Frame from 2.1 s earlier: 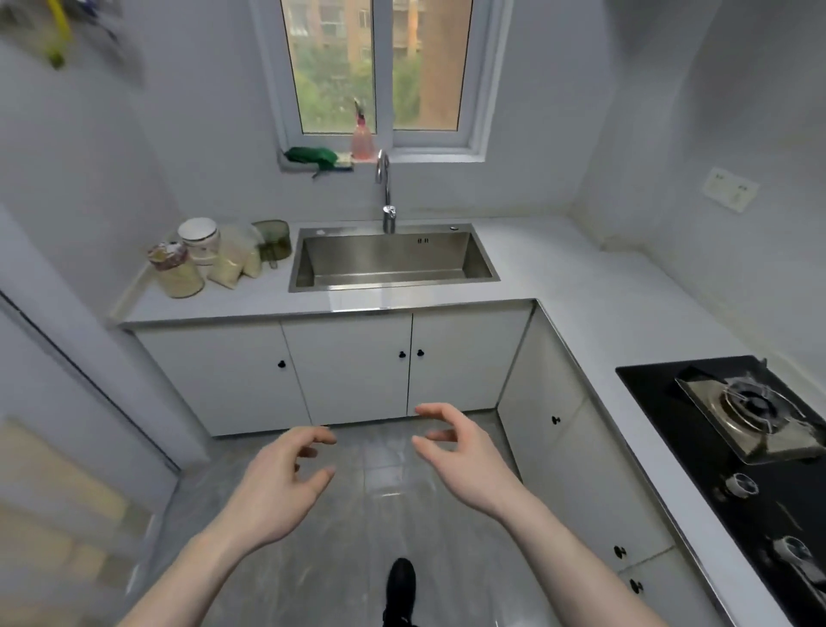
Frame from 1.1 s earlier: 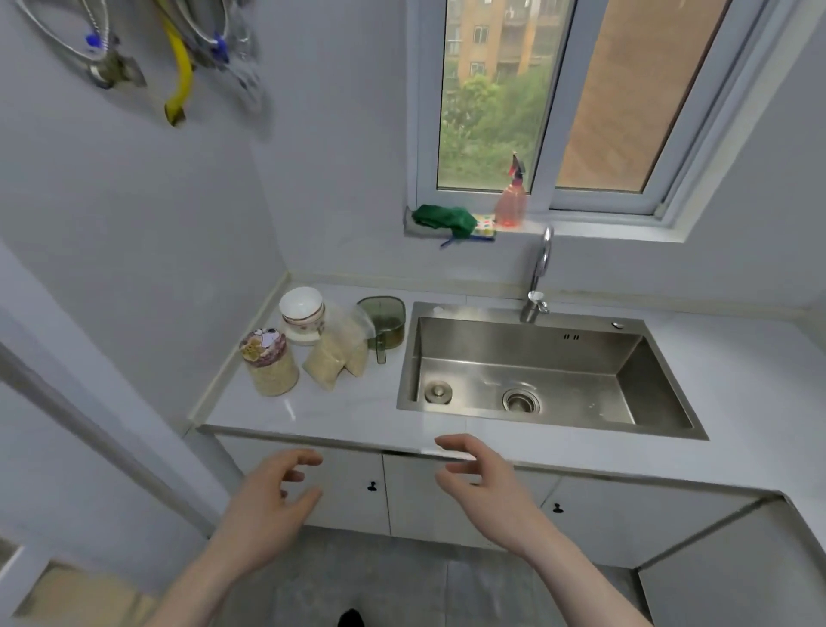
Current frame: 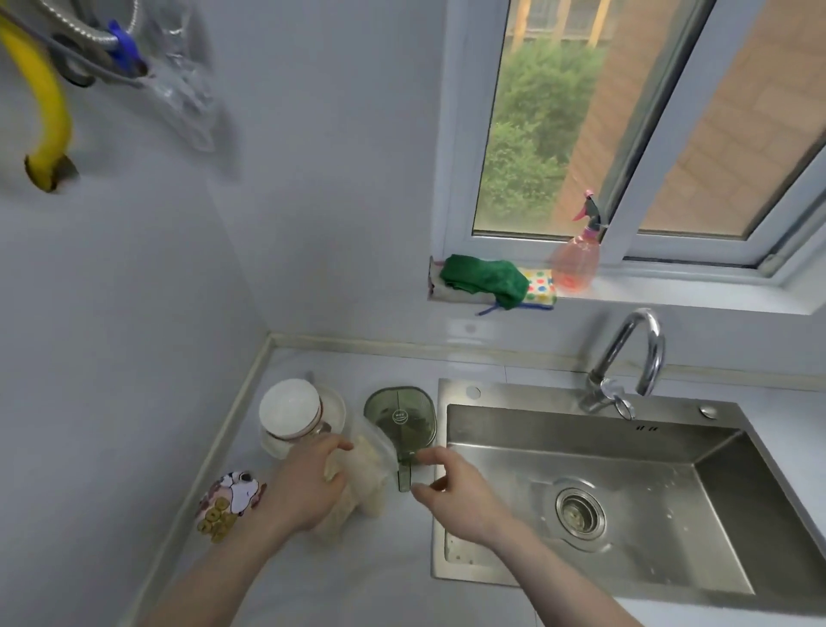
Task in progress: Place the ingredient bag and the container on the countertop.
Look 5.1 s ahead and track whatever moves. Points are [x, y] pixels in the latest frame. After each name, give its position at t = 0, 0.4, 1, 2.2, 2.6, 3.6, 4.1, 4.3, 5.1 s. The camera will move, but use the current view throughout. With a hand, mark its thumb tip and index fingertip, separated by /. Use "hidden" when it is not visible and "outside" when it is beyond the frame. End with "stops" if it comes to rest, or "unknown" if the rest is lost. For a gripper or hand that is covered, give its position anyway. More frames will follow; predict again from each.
left hand: [341, 475]/[353, 448] [341, 450]/[356, 442] [326, 465]/[315, 463] unknown
right hand: [415, 483]/[416, 453] [391, 453]/[397, 427] [369, 463]/[372, 472] unknown

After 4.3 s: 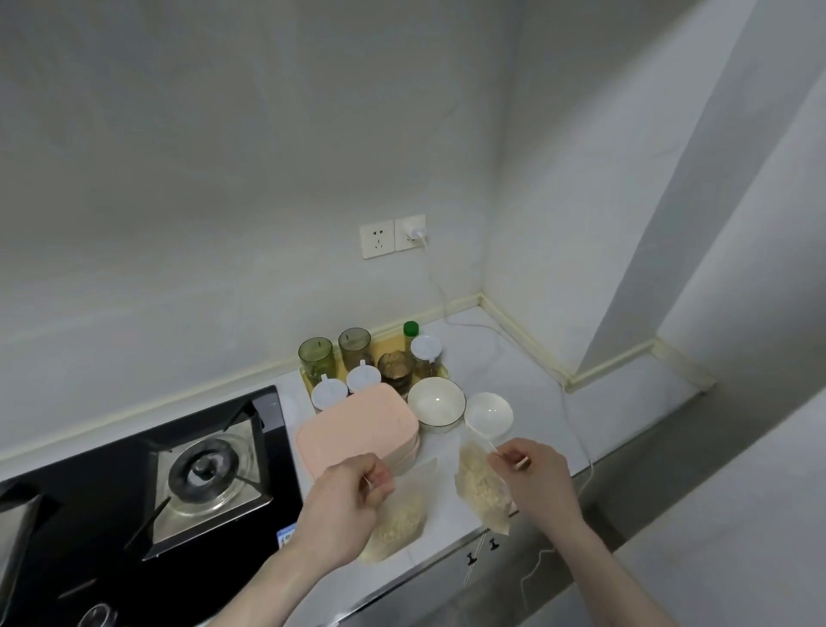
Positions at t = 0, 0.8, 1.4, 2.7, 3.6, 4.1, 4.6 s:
clear bag of grains: [399, 516] [440, 426] [446, 416] [419, 423] hidden hidden hidden
clear bag of grains: [481, 485] [481, 427] [481, 416] [455, 408] hidden hidden hidden
left hand: [385, 484]/[386, 493] [434, 408]/[442, 408] [435, 404]/[440, 407] [251, 503]/[253, 486] unknown
right hand: [491, 457]/[493, 465] [487, 410]/[486, 408] [494, 405]/[490, 403] [314, 465]/[299, 445] unknown

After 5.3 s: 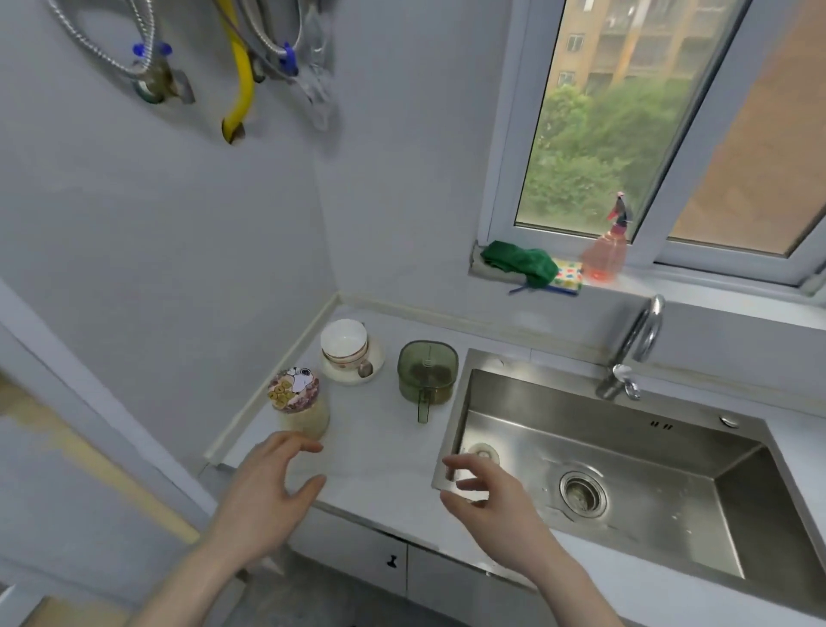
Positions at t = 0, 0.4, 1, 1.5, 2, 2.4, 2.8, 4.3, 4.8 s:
jar with cartoon lid: [299, 402] [308, 402] [316, 421] [336, 416] [338, 414] [340, 405] [398, 454] hidden hidden
green seasoning container with handle: [427, 371] [427, 371] [428, 367] [428, 379] [439, 383] [441, 420] [491, 532] hidden hidden
left hand: [323, 478]/[323, 453] [321, 398]/[309, 360] [331, 401]/[316, 371] [353, 400]/[344, 368] [345, 404]/[344, 368] [343, 414]/[346, 365] [386, 476]/[415, 406] unknown
right hand: [445, 492]/[444, 463] [419, 428]/[426, 409] [414, 409]/[416, 409] [423, 413]/[422, 416] [433, 421]/[434, 429] [425, 465]/[421, 480] [462, 590]/[452, 612] unknown

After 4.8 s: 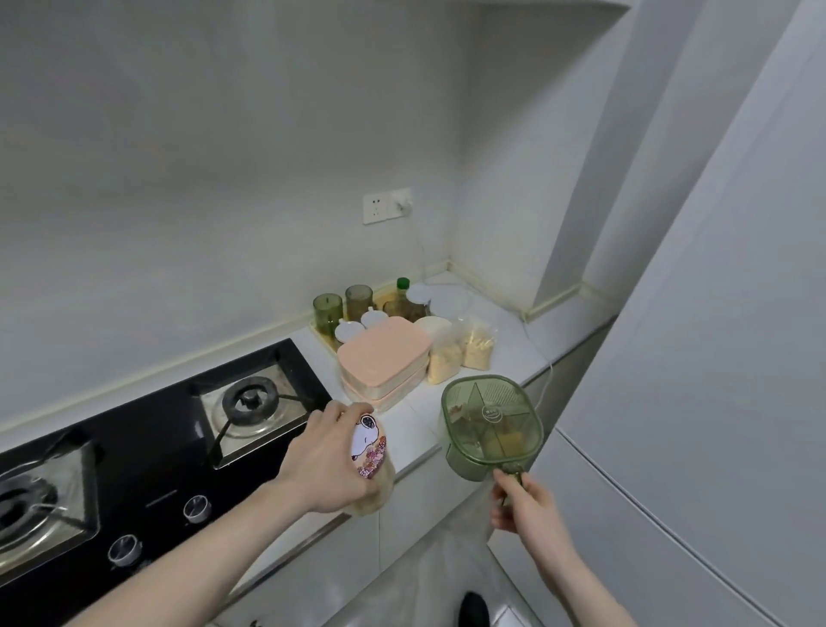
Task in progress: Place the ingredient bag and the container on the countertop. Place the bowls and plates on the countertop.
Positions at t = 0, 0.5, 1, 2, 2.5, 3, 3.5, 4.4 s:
jar with cartoon lid: [369, 460] [447, 381] [466, 363] [467, 359] [462, 356] [459, 357] [458, 355] hidden
green seasoning container with handle: [492, 424] [534, 319] [542, 300] [530, 319] [526, 322] [527, 321] [528, 316] hidden
left hand: [382, 480]/[373, 408] [457, 390]/[447, 351] [467, 379]/[461, 346] [470, 375]/[463, 338] [454, 369]/[464, 341] [462, 398]/[465, 368] [436, 394]/[433, 367] outside
right hand: [493, 476]/[497, 494] [525, 364]/[523, 373] [530, 338]/[527, 339] [509, 359]/[509, 359] [497, 364]/[506, 362] [495, 368]/[500, 365] [481, 396]/[480, 377] outside

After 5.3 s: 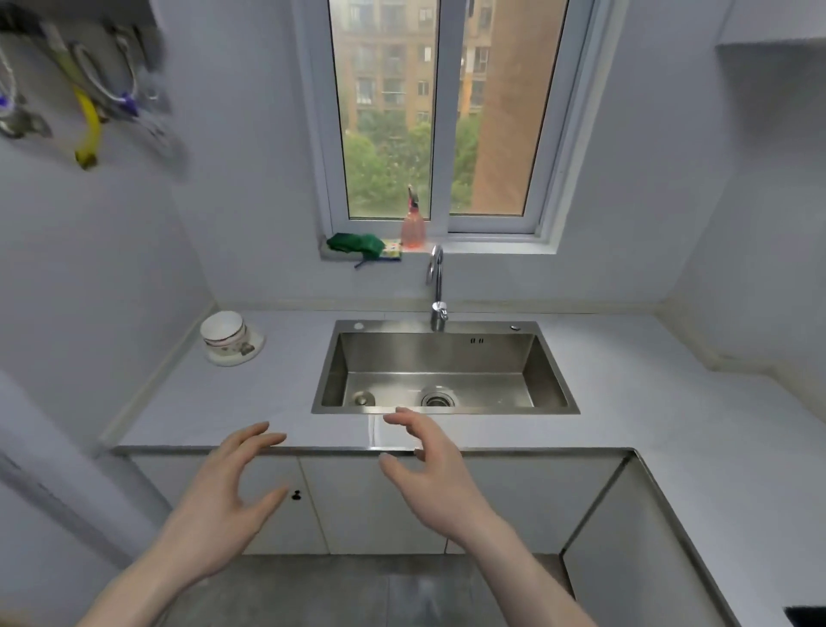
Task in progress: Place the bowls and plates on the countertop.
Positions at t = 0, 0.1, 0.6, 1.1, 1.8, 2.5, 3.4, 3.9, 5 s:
white plate with stacked bowls and spoon: [228, 337] [228, 337] [228, 337] [228, 337] [228, 337] [229, 339] [255, 383] [264, 388] [392, 430]
left hand: [286, 492]/[286, 441] [285, 462]/[284, 416] [256, 403]/[254, 372] [227, 369]/[227, 351] [218, 351]/[207, 350] [207, 355]/[209, 364] [231, 379]/[236, 386] [243, 384]/[240, 382] [367, 414]/[374, 417]
right hand: [386, 456]/[385, 420] [381, 425]/[379, 393] [342, 365]/[339, 342] [297, 347]/[294, 328] [282, 322]/[281, 311] [267, 338]/[269, 326] [273, 388]/[280, 382] [285, 403]/[290, 398] [408, 462]/[410, 448]

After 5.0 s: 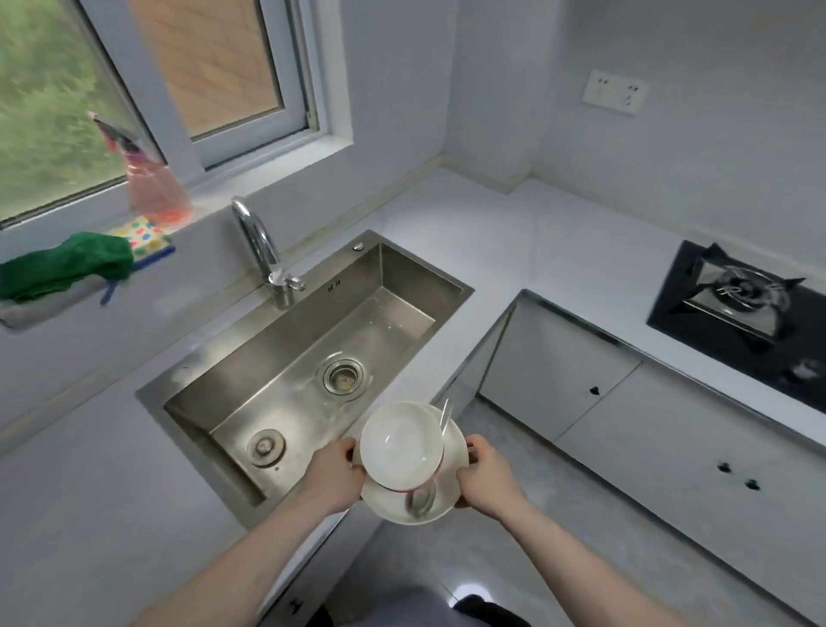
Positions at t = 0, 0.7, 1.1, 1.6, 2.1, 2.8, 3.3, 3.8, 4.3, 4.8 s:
white plate with stacked bowls and spoon: [409, 458] [691, 433] outside outside outside outside outside outside outside outside
left hand: [361, 469]/[368, 463] [635, 414]/[632, 419] [768, 410]/[775, 417] outside outside outside outside outside outside outside
right hand: [468, 472]/[452, 457] [754, 487]/[732, 460] outside outside outside outside outside outside outside outside

